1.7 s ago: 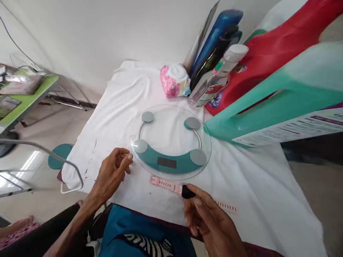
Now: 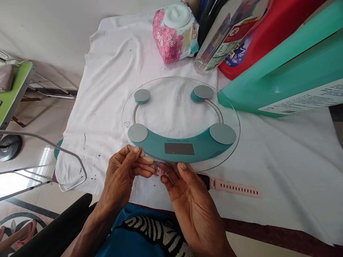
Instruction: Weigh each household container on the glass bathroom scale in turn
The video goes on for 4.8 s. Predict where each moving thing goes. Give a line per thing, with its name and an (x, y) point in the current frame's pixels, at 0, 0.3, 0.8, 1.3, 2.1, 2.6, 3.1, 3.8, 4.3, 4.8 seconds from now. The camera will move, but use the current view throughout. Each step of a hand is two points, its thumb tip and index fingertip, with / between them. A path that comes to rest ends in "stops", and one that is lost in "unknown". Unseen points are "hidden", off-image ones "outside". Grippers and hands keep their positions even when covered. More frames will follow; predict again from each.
pink and teal wet wipes pack: (175, 33) (175, 33) (175, 33) (175, 33) (175, 33) (175, 33) (175, 33) (171, 34) (159, 42) (144, 42)
left hand: (148, 144)/(145, 159) (146, 144)/(145, 159) (148, 145)/(145, 158) (147, 145)/(146, 159) (150, 147)/(146, 159) (147, 147)/(144, 157) (144, 152)/(137, 171) (189, 26)/(179, 9) (169, 44)/(163, 11) (144, 49)/(129, 31)
right hand: (177, 165)/(175, 163) (176, 162)/(173, 165) (177, 163)/(181, 167) (178, 164)/(180, 158) (184, 166)/(186, 165) (191, 193)/(181, 190) (240, 137)/(236, 146) (239, 115)/(237, 133) (238, 113)/(236, 130) (234, 114)/(235, 129)

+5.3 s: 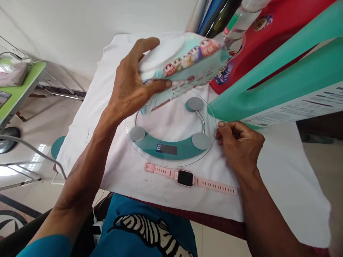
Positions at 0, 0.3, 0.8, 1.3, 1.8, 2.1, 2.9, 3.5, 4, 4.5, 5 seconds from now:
pink and teal wet wipes pack: (180, 70) (177, 116) (172, 123) (172, 123) (172, 123) (172, 123) (176, 121) (149, 54) (129, 43) (127, 43) (125, 34)
left hand: (170, 87)/(164, 51) (170, 131)/(174, 100) (173, 168)/(169, 122) outside/(152, 234) (135, 100)/(139, 100) (125, 101)/(138, 99) (166, 138)/(170, 104) (146, 61)/(125, 61) (134, 45)/(123, 37) (150, 51)/(139, 49) (188, 37)/(172, 26)

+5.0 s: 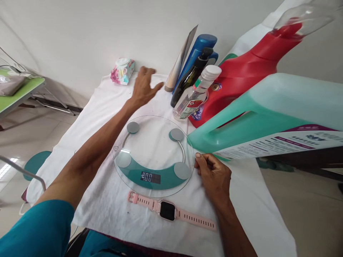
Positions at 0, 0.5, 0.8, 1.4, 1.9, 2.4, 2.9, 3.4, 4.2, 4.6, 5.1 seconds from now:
clear bottle with white cap: (194, 96) (197, 92) (190, 93) (167, 112) (164, 128) (163, 129) (163, 129) (163, 129) (163, 129) (164, 127) (140, 73)
left hand: (170, 86)/(159, 75) (203, 105)/(194, 92) (199, 104)/(190, 95) (176, 128)/(165, 119) (172, 135)/(167, 122) (110, 100)/(123, 108) (118, 103)/(134, 112) (123, 105)/(134, 111) (156, 153)/(149, 108) (165, 146)/(154, 131) (150, 89)/(138, 85)

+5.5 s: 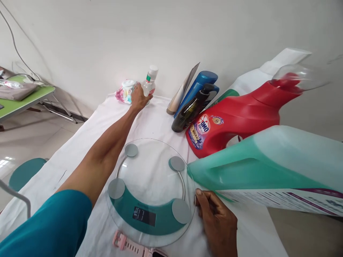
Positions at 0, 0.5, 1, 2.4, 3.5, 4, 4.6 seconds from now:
clear bottle with white cap: (148, 85) (146, 79) stops
dark olive pump bottle: (191, 109) (191, 109) (191, 109) (165, 153) (162, 156) stops
left hand: (150, 97)/(145, 87) (148, 93)/(144, 83) (191, 96)/(180, 93) (170, 170)/(164, 158) (105, 125)/(122, 131) (110, 130)/(123, 137) (111, 130)/(124, 136)

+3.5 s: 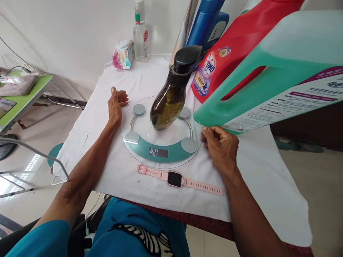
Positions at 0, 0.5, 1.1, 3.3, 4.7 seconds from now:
dark olive pump bottle: (169, 100) (169, 100) (169, 100) (151, 27) hidden
left hand: (110, 85)/(127, 94) (116, 89)/(129, 99) (116, 87)/(129, 98) (154, 51)/(147, 34) unknown

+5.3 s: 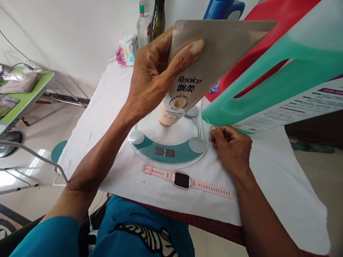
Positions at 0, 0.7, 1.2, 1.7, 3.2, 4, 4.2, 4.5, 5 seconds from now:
beige Rejoice conditioner tube: (193, 75) (187, 76) (187, 76) (187, 76) (142, 14) (148, 3) stops
blue plastic bottle: (222, 10) (222, 10) (222, 10) (222, 10) (222, 10) (215, 21) (216, 21) (200, 26) (196, 17)
left hand: (193, 23)/(176, 83) (125, 79)/(134, 96) (130, 80)/(134, 95) unknown

